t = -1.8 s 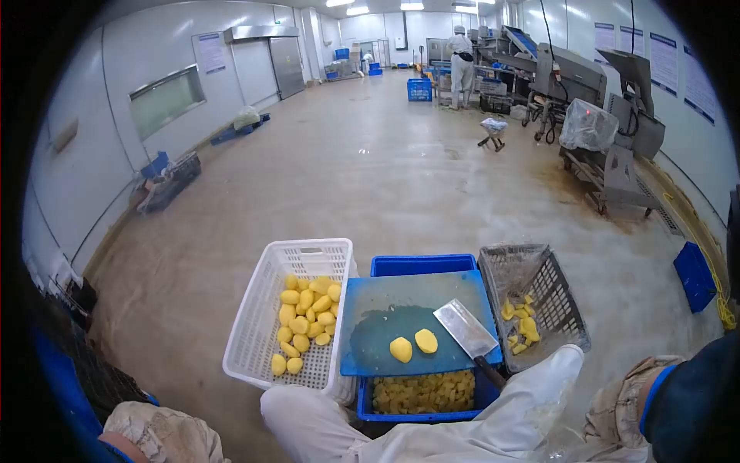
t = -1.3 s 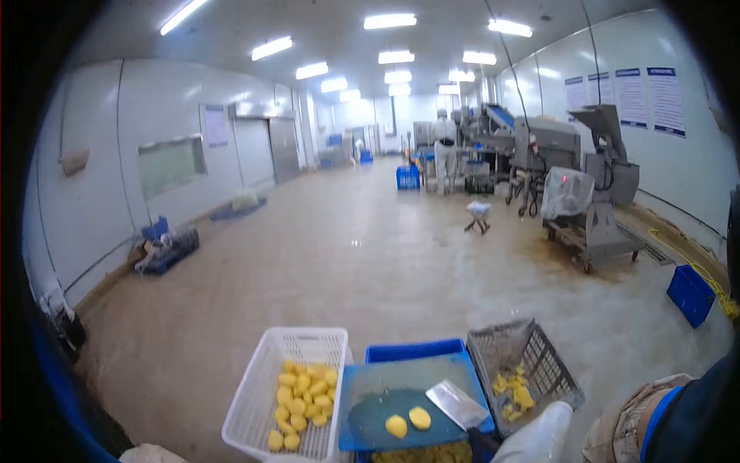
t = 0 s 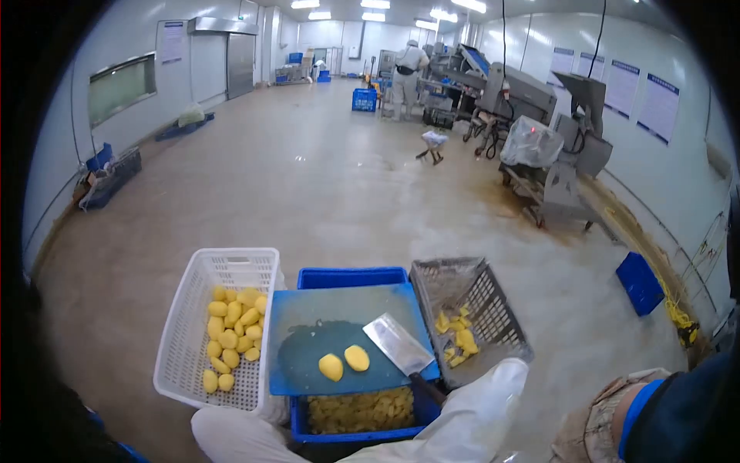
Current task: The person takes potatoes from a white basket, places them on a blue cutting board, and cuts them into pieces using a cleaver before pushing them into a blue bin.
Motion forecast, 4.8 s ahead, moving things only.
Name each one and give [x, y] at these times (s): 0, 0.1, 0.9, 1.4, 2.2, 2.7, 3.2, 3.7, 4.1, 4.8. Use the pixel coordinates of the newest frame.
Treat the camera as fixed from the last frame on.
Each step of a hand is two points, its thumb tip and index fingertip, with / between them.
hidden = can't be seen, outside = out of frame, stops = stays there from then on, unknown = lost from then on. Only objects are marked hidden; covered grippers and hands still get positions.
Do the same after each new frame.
steel cleaver: [402, 348] [402, 348] [400, 347] [383, 337] [342, 363] [343, 373] [378, 357] [354, 366] [350, 371] [340, 377]
left hand: [155, 323]/[120, 262] [165, 322]/[129, 260] [290, 362]/[275, 333] [333, 373]/[324, 356] [329, 373]/[320, 361] [325, 373]/[319, 364] [326, 374]/[332, 353] [342, 384]/[326, 361] [330, 382]/[323, 365] [329, 381]/[323, 367]
right hand: [659, 325]/[678, 267] [651, 330]/[671, 278] [427, 369]/[436, 346] [405, 379]/[409, 366] [364, 397]/[375, 395] [366, 407]/[378, 403] [396, 410]/[398, 400] [375, 398]/[381, 399] [368, 405]/[374, 406] [354, 411]/[360, 407]

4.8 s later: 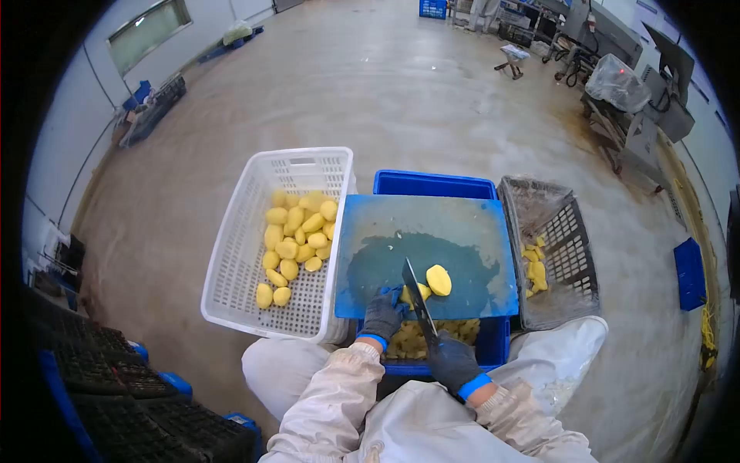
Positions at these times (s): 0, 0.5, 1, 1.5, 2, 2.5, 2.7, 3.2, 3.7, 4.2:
steel cleaver: [420, 303] [490, 294] [502, 292] [461, 295] [434, 288] [426, 285] [430, 294] [460, 280] [446, 303] [434, 298]
oval peeled potato half: [438, 280] [438, 280] [447, 286] [414, 291] [409, 285] [408, 287] [410, 285] [413, 285] [418, 289] [414, 291]
left hand: [404, 306]/[400, 288] [424, 314]/[418, 281] [438, 296]/[453, 275] [408, 300]/[415, 272] [404, 294]/[393, 284] [401, 293]/[393, 287] [400, 293]/[393, 287] [401, 290]/[406, 265] [415, 302]/[407, 280] [411, 301]/[405, 284]
right hand: [431, 347]/[437, 342] [490, 340]/[492, 335] [501, 334]/[502, 327] [477, 337]/[480, 333] [468, 319]/[472, 318] [461, 314]/[465, 314] [467, 320]/[470, 320] [479, 320]/[480, 317] [461, 343]/[465, 341] [448, 344]/[453, 341]

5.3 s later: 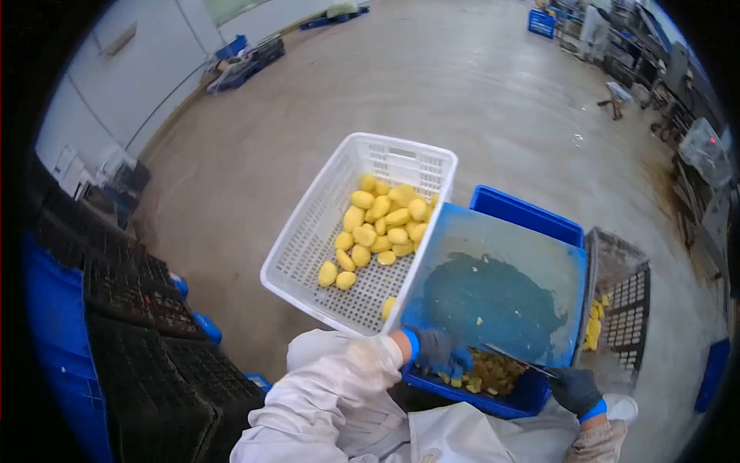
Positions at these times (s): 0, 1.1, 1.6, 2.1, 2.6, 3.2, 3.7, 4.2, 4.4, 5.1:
steel cleaver: [517, 360] [543, 308] [532, 328] [512, 329] [505, 324] [492, 297] [491, 302] [568, 343] [565, 345] [560, 340]
long peeled potato: [390, 308] [394, 255] [487, 316] [487, 318] [486, 318] [489, 324] [473, 321] [492, 335] [482, 344] [481, 325]
left hand: [458, 359]/[474, 344] [393, 244]/[396, 239] [495, 311]/[483, 292] [482, 305]/[477, 301] [477, 307]/[479, 299] [477, 309]/[478, 304] [464, 301]/[459, 295] [491, 355]/[498, 325] [478, 360]/[488, 333] [455, 303]/[490, 308]
right hand: [554, 381]/[550, 371] [554, 342]/[557, 339] [512, 382]/[522, 368] [510, 378]/[515, 371] [510, 372]/[515, 370] [495, 341]/[500, 338] [485, 348]/[494, 339] [546, 385]/[550, 378] [543, 383]/[546, 378] [538, 381]/[543, 379]

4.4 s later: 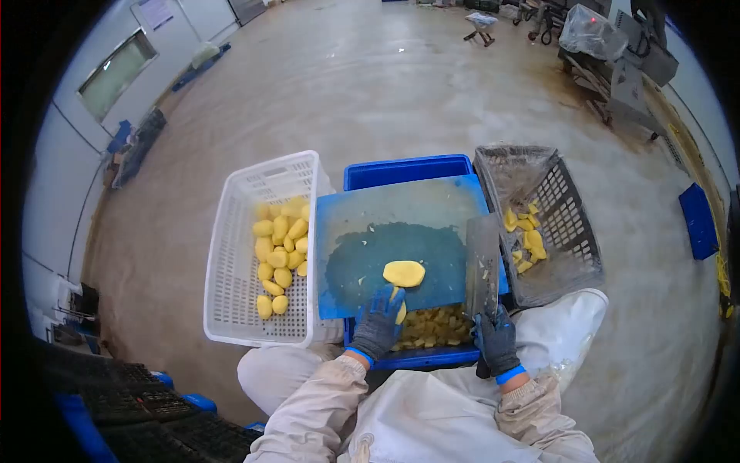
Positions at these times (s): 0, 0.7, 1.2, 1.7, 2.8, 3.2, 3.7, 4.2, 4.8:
steel cleaver: [482, 271] [471, 269] [465, 269] [384, 301] [359, 306] [356, 308] [449, 287] [499, 276] [501, 280]
long peeled potato: [398, 306] [363, 291] [364, 287] [356, 289] [350, 287] hidden hidden hidden hidden
rectangular potato chunk: hidden hidden hidden hidden hidden [356, 282] [357, 283] [426, 284] [452, 261]
left hand: [402, 322]/[397, 294] [327, 282]/[366, 272] [361, 292]/[362, 282] [346, 292]/[339, 283] [338, 294]/[339, 288] [342, 294]/[340, 289] [366, 298]/[347, 265] [434, 295]/[425, 261] [464, 272]/[455, 245]
right hand: [478, 317]/[480, 310] [469, 317]/[474, 313] [468, 319]/[469, 314] [409, 340]/[415, 337] [396, 342]/[402, 335] [393, 343]/[398, 338] [461, 333]/[462, 327] [492, 324]/[492, 315] [495, 328]/[495, 323]

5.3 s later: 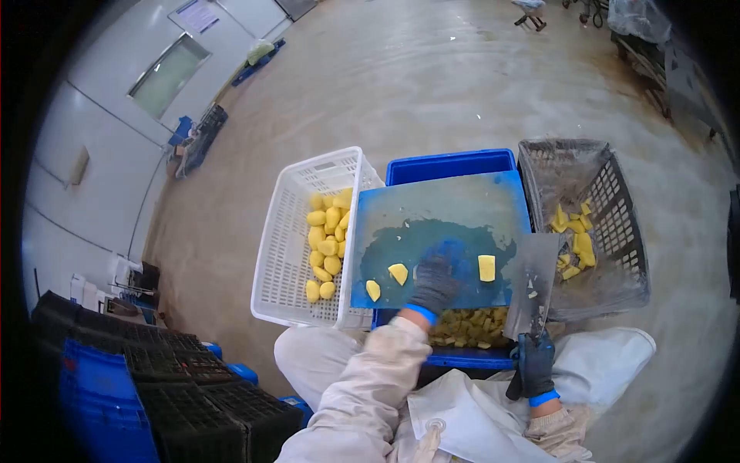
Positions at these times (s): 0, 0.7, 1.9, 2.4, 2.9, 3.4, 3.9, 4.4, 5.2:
steel cleaver: [532, 288] [526, 289] [521, 289] [486, 304] [483, 303] [483, 304] [505, 297] [539, 293] [467, 310]
rectangular potato chunk: [487, 267] [487, 267] [478, 276] [466, 284] [469, 283] [470, 283] [461, 285] [555, 207] hidden
small square potato slice: hidden hidden hidden hidden hidden hidden [485, 281] [485, 281] [443, 293]
left hand: [464, 267]/[457, 242] [398, 278]/[400, 270] [487, 288]/[480, 258] [471, 301]/[462, 267] [476, 301]/[467, 270] [472, 298]/[464, 268] [463, 300]/[459, 272] [529, 237]/[520, 201] [432, 302]/[425, 284]
right hand: [520, 336]/[521, 332] [515, 336]/[516, 331] [515, 338]/[517, 331] [497, 352]/[502, 350] [494, 355]/[499, 355] [494, 356]/[499, 355] [502, 345]/[510, 340] [522, 333]/[524, 328] [485, 353]/[489, 349]

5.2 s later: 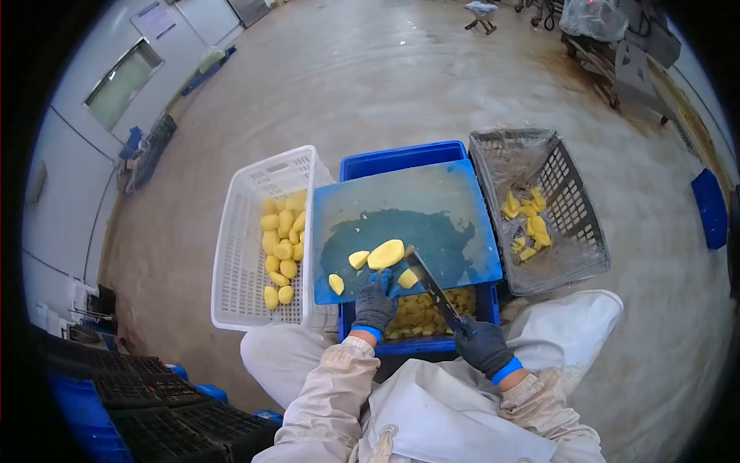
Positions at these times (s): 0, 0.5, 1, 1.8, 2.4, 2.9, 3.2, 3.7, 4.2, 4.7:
steel cleaver: [435, 291] [422, 294] [467, 269] [393, 293] [378, 294] [374, 298] [376, 296] [428, 281] [401, 294] [389, 299]
rounded potato end piece: [358, 259] [358, 259] [358, 259] [360, 279] [361, 280] [360, 281] [362, 278] [398, 309] hidden hidden
small potato end wedge: [336, 284] [336, 284] [336, 284] [336, 284] [336, 284] [336, 284] [336, 284] [336, 284] [359, 284] [358, 283]
left hand: [397, 289]/[388, 271] [399, 288]/[394, 275] [414, 305]/[416, 286] [357, 290]/[348, 297] [358, 283]/[352, 277] [355, 282]/[351, 277] [355, 283]/[351, 278] [384, 307]/[384, 289] [353, 280]/[351, 278] [354, 286]/[348, 272]
right hand: [459, 330]/[462, 327] [457, 327]/[462, 326] [480, 321]/[481, 315] [419, 333]/[426, 327] [403, 334]/[411, 331] [401, 338]/[409, 334] [400, 334]/[408, 331] [443, 335]/[447, 328] [424, 340]/[430, 338] [419, 337]/[426, 334]

